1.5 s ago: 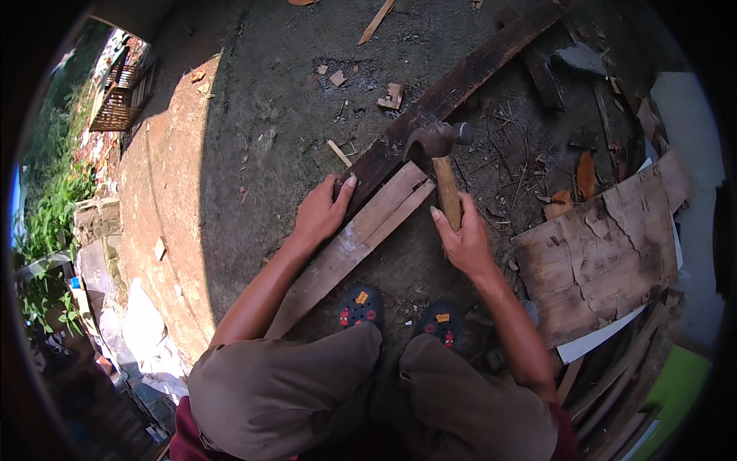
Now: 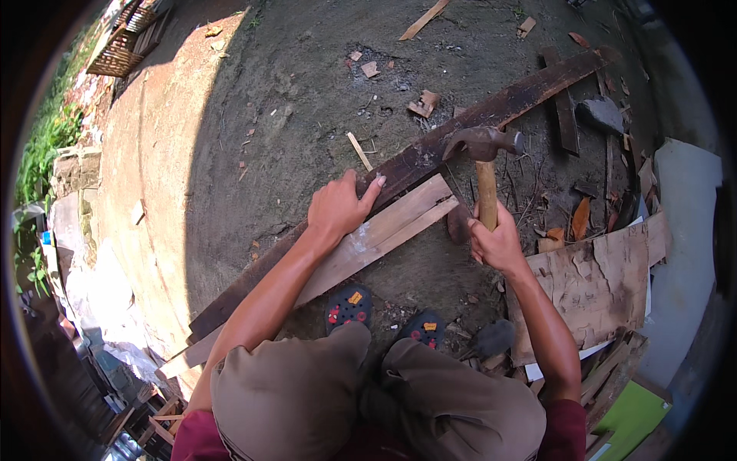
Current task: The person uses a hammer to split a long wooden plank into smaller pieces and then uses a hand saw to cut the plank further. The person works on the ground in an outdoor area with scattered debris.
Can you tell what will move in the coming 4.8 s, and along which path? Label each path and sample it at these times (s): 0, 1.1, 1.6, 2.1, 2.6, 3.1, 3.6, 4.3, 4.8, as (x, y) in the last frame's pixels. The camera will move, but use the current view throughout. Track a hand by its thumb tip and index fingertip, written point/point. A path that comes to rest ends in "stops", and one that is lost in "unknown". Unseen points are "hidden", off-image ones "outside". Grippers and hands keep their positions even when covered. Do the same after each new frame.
claw hammer with wooden handle: (486, 175) (453, 263) (446, 265) stops
dark brown wooden plank: (458, 133) (449, 140) (451, 143) (447, 151) (448, 149) (441, 136) (440, 138) (444, 143) (445, 153)
long light wooden plank: (322, 273) (308, 284) (310, 284) (312, 290) (315, 286) (308, 278) (305, 280) (306, 283) (309, 290)
left hand: (379, 180)/(348, 190) (383, 212)/(345, 182) (383, 213)/(347, 182) (388, 221)/(348, 191) (387, 217)/(349, 187) (373, 204)/(347, 178) (369, 181)/(353, 185) (373, 189)/(347, 188) (382, 201)/(348, 194)
right hand: (469, 219)/(474, 215) (444, 286)/(459, 283) (431, 288)/(441, 279) (430, 286)/(438, 279) stops

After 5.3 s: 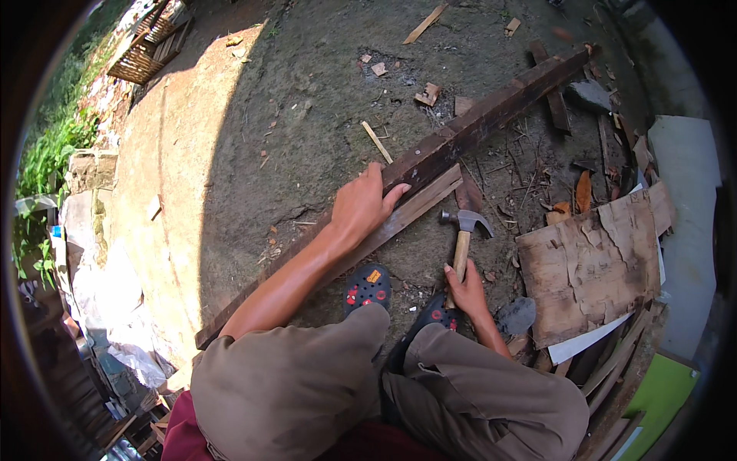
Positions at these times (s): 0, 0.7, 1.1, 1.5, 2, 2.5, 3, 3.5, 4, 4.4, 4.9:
claw hammer with wooden handle: (462, 247) (461, 246) (461, 246) (462, 246) (461, 249) (462, 248) (477, 250) (477, 248) (538, 216) (479, 202) (473, 224)
dark brown wooden plank: (458, 135) (461, 130) (452, 126) (451, 125) (449, 123) (447, 123) (455, 140) (467, 154) (469, 147) (482, 142) (465, 155)
long light wooden plank: (349, 260) (333, 263) (328, 260) (326, 259) (327, 259) (329, 259) (381, 234) (356, 249) (331, 263) (335, 260) (320, 274)
left hand: (406, 187)/(376, 176) (395, 178)/(369, 170) (387, 170)/(366, 167) (385, 169)/(366, 167) (384, 166)/(368, 171) (386, 186)/(359, 192) (396, 218)/(364, 202) (398, 229)/(377, 206) (397, 207)/(378, 199) (407, 199)/(400, 206) (352, 170)/(375, 191)
right hand: (447, 267)/(453, 265) (446, 268)/(452, 266) (447, 271)/(453, 270) (447, 271)/(453, 271) (448, 271)/(454, 269) (450, 268)/(453, 268) (466, 269)/(468, 272) (469, 262)/(467, 267) (519, 247)/(530, 226) (476, 223)/(478, 225) (466, 254)/(458, 260)

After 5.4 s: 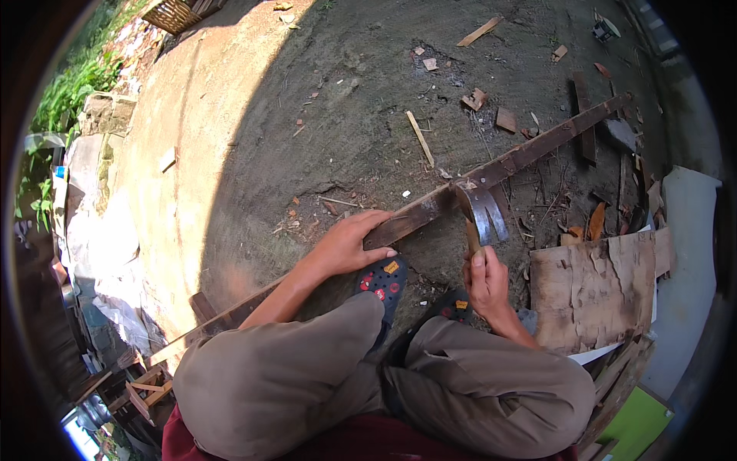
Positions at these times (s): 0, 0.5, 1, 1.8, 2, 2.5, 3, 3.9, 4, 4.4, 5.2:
claw hammer with wooden handle: (474, 230) (459, 234) (416, 200) (436, 445) outside outside (366, 374) (364, 385) stops
dark brown wooden plank: (507, 164) (507, 160) (511, 154) (497, 171) (497, 171) (497, 171) (497, 171) (391, 279) (363, 309) (284, 324) (284, 324)
long light wooden plank: (374, 239) (351, 250) (338, 257) (188, 340) (188, 340) (188, 340) (201, 346) (280, 348) (276, 347) (241, 350) (205, 326)
left hand: (393, 253)/(390, 215) (380, 240)/(373, 213) (372, 264)/(357, 236) outside/(223, 423) outside/(163, 459) outside/(221, 458) (235, 327)/(216, 296) (344, 287)/(340, 257) (323, 298)/(324, 264) (264, 341)/(252, 318) (222, 319)/(202, 296)
right hand: (474, 253)/(467, 258) (452, 256)/(455, 247) (433, 228)/(440, 199) outside outside outside (359, 392)/(373, 381) (290, 328)/(319, 317) (296, 328)/(326, 318) (284, 320)/(288, 316) (279, 357)/(291, 340)

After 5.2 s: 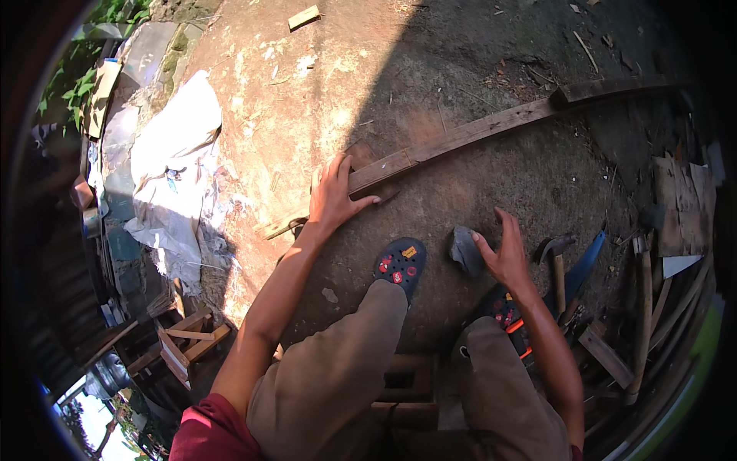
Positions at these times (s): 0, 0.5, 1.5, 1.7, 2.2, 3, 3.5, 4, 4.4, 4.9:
long light wooden plank: (426, 151) (431, 126) (452, 148) (451, 148) (465, 155) (455, 139) (488, 111) (497, 113) stops
hand saw with orange handle: (567, 288) (567, 288) (567, 288) (567, 288) (567, 288) (567, 288) (567, 288) (550, 312) (578, 406) (519, 399)
left hand: (378, 193)/(351, 159) (351, 177)/(326, 160) (358, 169)/(339, 179) (366, 209)/(340, 177) (356, 228)/(351, 193) (372, 200)/(349, 189) (385, 203)/(373, 170) (368, 236)/(350, 153) (334, 418)/(332, 356) (342, 211)/(341, 206)
right hand: (479, 234)/(497, 209) (413, 230)/(427, 192) (382, 230)/(393, 220) (416, 223)/(422, 218) (444, 216)/(449, 212) (450, 205)/(456, 201) (556, 277)/(563, 280) (506, 339)/(523, 332) (567, 436)/(570, 424) (509, 448)/(505, 442)

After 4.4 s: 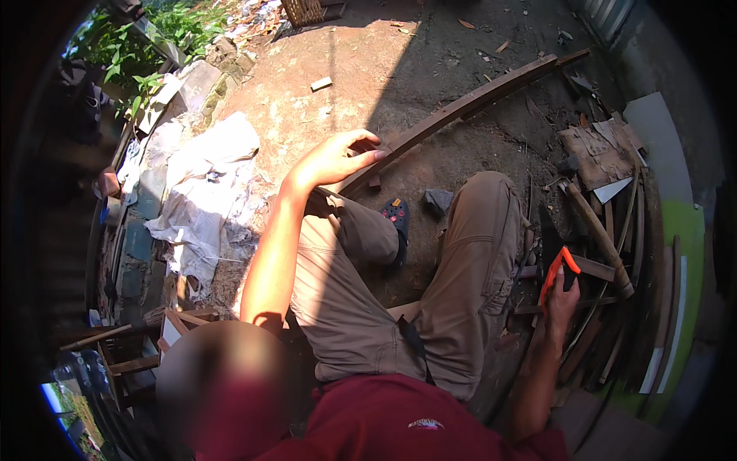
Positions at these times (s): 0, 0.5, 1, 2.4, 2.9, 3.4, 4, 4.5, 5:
long light wooden plank: (432, 123) (432, 123) (425, 128) (420, 137) (451, 133) (444, 134) (444, 136) (441, 135) (433, 131)
hand saw with orange handle: (555, 251) (466, 164) (420, 177) (405, 175) (428, 165) (429, 170) (436, 178) (428, 162) (424, 160)
left hand: (383, 155)/(378, 144) (367, 140)/(363, 148) (379, 157)/(376, 159) (372, 150)/(373, 160) (399, 150)/(399, 159) (399, 160)/(393, 168) (408, 170)/(397, 164) (406, 170)/(391, 159) (376, 148)/(368, 156)
right hand: (561, 267)/(560, 267) (490, 205)/(489, 215) (434, 203)/(440, 211) (413, 197)/(414, 197) (438, 187)/(442, 188) (437, 194)/(440, 197) (443, 196)/(445, 200) (437, 181)/(441, 186) (435, 178)/(439, 182)

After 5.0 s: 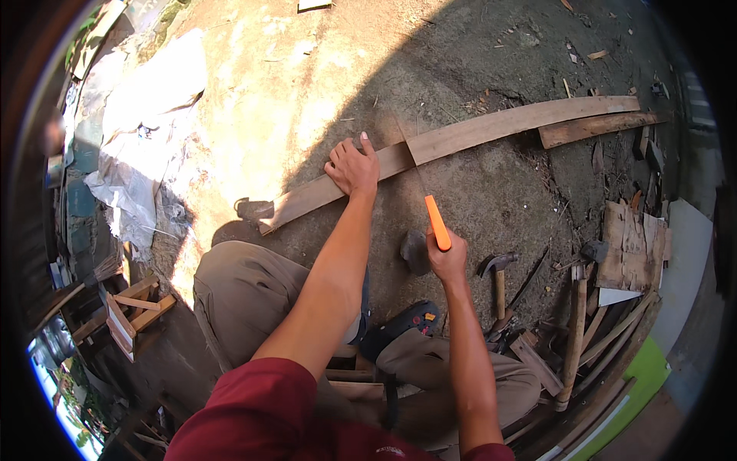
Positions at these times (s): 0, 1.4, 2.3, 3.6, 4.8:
long light wooden plank: (461, 136) (500, 137) (454, 137) (444, 126) (439, 139)
hand saw with orange handle: (427, 196) (432, 223) (434, 211) stops
gray angular stone: (415, 251) (415, 251) (415, 251) (321, 216) (360, 191)
left hand: (363, 136)/(349, 139) (402, 198)/(386, 180) (330, 206)/(316, 169) (322, 197)/(303, 157) (330, 173)/(315, 180)
right hand: (431, 230)/(434, 235) (442, 281)/(453, 280) (371, 253)/(386, 234) (317, 231)/(346, 201) (349, 190)/(376, 180)

